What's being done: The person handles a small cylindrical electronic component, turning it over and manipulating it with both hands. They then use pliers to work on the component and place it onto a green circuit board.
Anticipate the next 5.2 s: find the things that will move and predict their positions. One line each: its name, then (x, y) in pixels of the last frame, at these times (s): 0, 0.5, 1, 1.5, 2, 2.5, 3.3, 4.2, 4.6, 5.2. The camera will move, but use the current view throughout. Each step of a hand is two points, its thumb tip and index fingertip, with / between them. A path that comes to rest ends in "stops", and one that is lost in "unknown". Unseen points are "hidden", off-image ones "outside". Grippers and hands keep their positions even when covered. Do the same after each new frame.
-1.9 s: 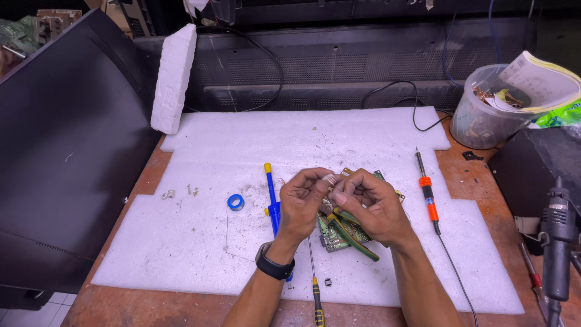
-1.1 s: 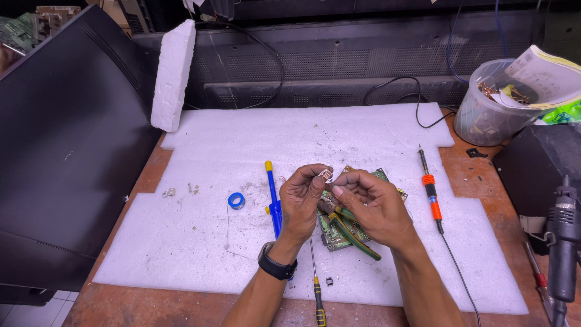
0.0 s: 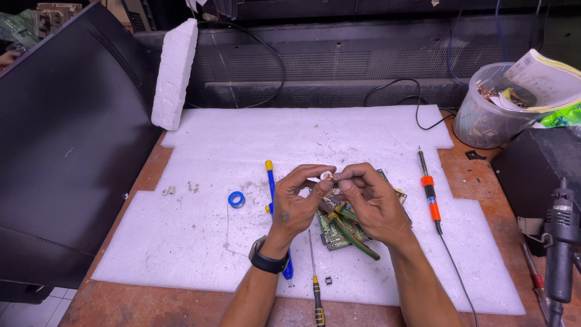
small white coil component with copper wire: (327, 176) (312, 173) (325, 176) (325, 174) (328, 178) (332, 182) (336, 188) (316, 176) (322, 175) (336, 182)
left hand: (334, 180)/(331, 166) (316, 177)/(320, 163) (329, 180)/(335, 169) (329, 180)/(326, 166) (334, 180)/(333, 168) (336, 188)/(334, 172) (339, 191)/(341, 178) (321, 179)/(322, 167) (327, 178)/(332, 168) (337, 185)/(337, 173)
right hand: (342, 184)/(337, 177) (337, 190)/(345, 202) (333, 185)/(329, 181) (330, 193)/(327, 190) (331, 189)/(330, 188) (341, 182)/(335, 176) (348, 192)/(346, 195) (341, 195)/(350, 192) (327, 191)/(324, 187) (341, 189)/(337, 169)

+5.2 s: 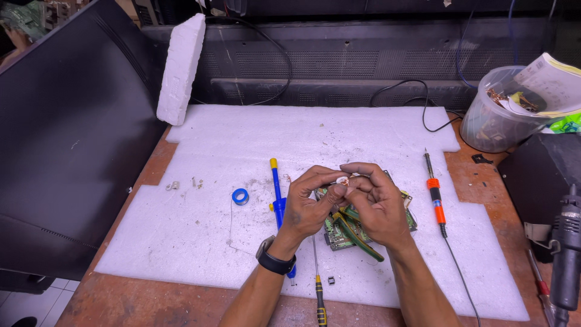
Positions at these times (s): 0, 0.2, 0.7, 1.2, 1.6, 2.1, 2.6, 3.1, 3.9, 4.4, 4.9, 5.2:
small white coil component with copper wire: (342, 182) (337, 179) (337, 180) (321, 171) (331, 175) (334, 174) (340, 185) (331, 177) (317, 171) (331, 174) stops
left hand: (344, 185)/(343, 172) (343, 184)/(340, 170) (332, 178)/(343, 171) (321, 171)/(327, 161) (334, 176)/(337, 166) (337, 177)/(337, 163) (340, 185)/(347, 175) (328, 177)/(339, 169) (316, 173)/(326, 165) (329, 174)/(338, 166) (332, 177)/(339, 165) (335, 180)/(340, 166)
right hand: (347, 189)/(344, 169) (347, 181)/(339, 172) (363, 202)/(364, 210) (334, 187)/(331, 180) (336, 186)/(333, 182) (346, 178)/(342, 172) (348, 214)/(355, 214) (358, 227)/(361, 231) (338, 190)/(335, 184) (334, 189)/(334, 188) (343, 186)/(343, 172) (346, 178)/(342, 176)

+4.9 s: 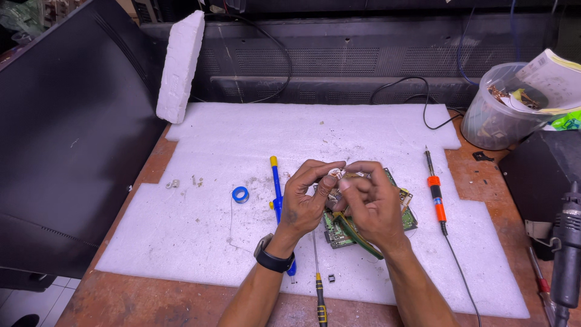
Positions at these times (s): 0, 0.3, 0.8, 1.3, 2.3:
left hand: (333, 175)/(340, 163) (336, 178)/(342, 164) (330, 177)/(339, 176) (326, 161)/(339, 167) (356, 238)/(347, 220)
right hand: (344, 184)/(344, 170) (347, 176)/(344, 174) (341, 207)/(353, 218) (369, 174)/(374, 184) (361, 199)/(370, 211)

